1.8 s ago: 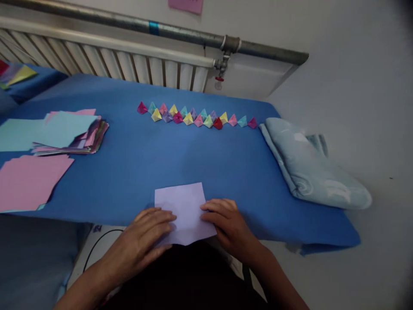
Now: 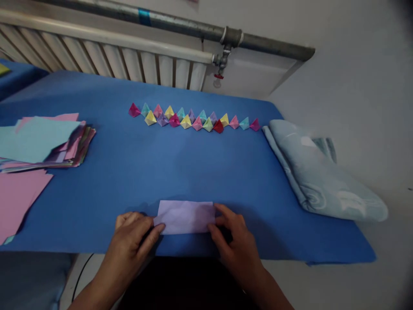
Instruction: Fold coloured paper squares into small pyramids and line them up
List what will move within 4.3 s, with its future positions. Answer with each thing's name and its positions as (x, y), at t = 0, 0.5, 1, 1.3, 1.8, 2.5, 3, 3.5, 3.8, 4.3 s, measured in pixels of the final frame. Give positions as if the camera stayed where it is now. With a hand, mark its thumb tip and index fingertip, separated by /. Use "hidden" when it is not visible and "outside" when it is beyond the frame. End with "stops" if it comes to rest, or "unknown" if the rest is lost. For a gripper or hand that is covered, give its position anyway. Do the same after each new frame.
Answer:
left hand: (162, 226)/(156, 233) (168, 216)/(160, 220) (168, 215)/(158, 224) (168, 213)/(158, 222) (166, 211)/(157, 222) (168, 230)/(194, 225) (176, 233)/(194, 226) (164, 239)/(181, 225) (147, 242)/(165, 223) (171, 248)/(184, 228)
right hand: (215, 223)/(214, 205) (212, 222)/(205, 222) (212, 220)/(205, 221) (212, 218)/(205, 219) (211, 218)/(205, 219) (213, 220)/(207, 220) (192, 265)/(193, 234) (196, 259)/(197, 234) (199, 257)/(198, 232) (214, 256)/(202, 233)

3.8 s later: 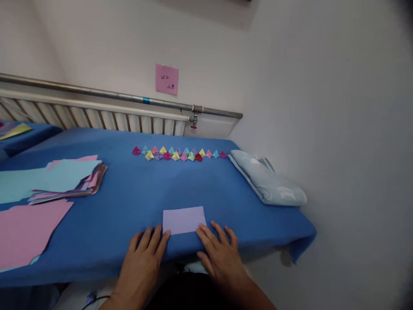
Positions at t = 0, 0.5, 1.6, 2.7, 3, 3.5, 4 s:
lavender paper square: (184, 220) (185, 218) (186, 232) (180, 220) (180, 216) stops
left hand: (155, 249)/(168, 230) (177, 242)/(185, 224) (181, 250)/(190, 238) (183, 234)/(186, 233) (184, 230)/(183, 231) (183, 226)/(179, 229) (184, 224)/(179, 227)
right hand: (199, 248)/(195, 229) (210, 247)/(199, 229) (204, 257)/(193, 237) (206, 229)/(203, 231) stops

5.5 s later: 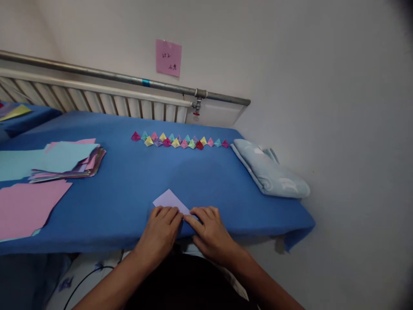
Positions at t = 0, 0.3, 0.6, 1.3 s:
lavender paper square: (171, 203) (170, 220) (185, 233) (174, 224)
left hand: (177, 222)/(185, 216) (174, 238)/(183, 234) (172, 235)/(183, 228) (164, 215)/(174, 214)
right hand: (196, 232)/(184, 216) (195, 238)/(186, 236) (197, 226)/(187, 225) (171, 195)/(163, 196)

